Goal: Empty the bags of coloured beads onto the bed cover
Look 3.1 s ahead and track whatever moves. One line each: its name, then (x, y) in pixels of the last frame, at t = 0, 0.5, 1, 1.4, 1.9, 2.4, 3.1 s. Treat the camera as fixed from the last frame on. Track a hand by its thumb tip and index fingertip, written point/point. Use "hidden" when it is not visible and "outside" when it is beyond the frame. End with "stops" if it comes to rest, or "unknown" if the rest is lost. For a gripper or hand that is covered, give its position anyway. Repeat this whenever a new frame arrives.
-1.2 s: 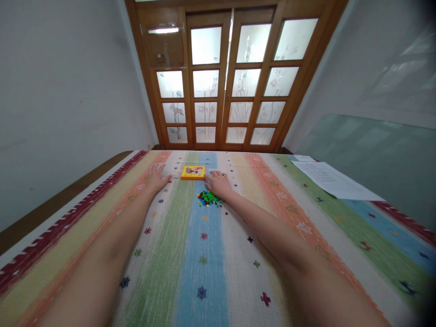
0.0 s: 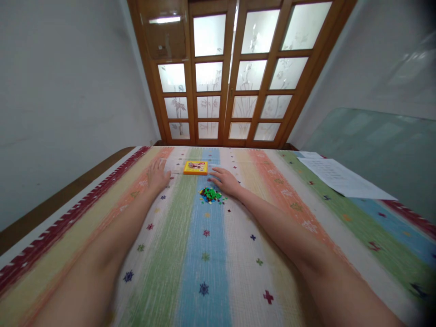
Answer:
pile of coloured beads: (211, 194) (216, 197) (219, 191) hidden hidden hidden hidden
left hand: (170, 171)/(166, 161) (223, 209)/(219, 185) (235, 204)/(229, 194) (227, 192)/(225, 191) (214, 190)/(212, 190) (190, 184)/(189, 186) (182, 181)/(181, 182)
right hand: (212, 180)/(209, 175) (238, 185)/(235, 190) (244, 183)/(240, 188) (243, 184)/(240, 189) (241, 186)/(238, 191) (239, 188)/(236, 193) (232, 188)/(230, 185)

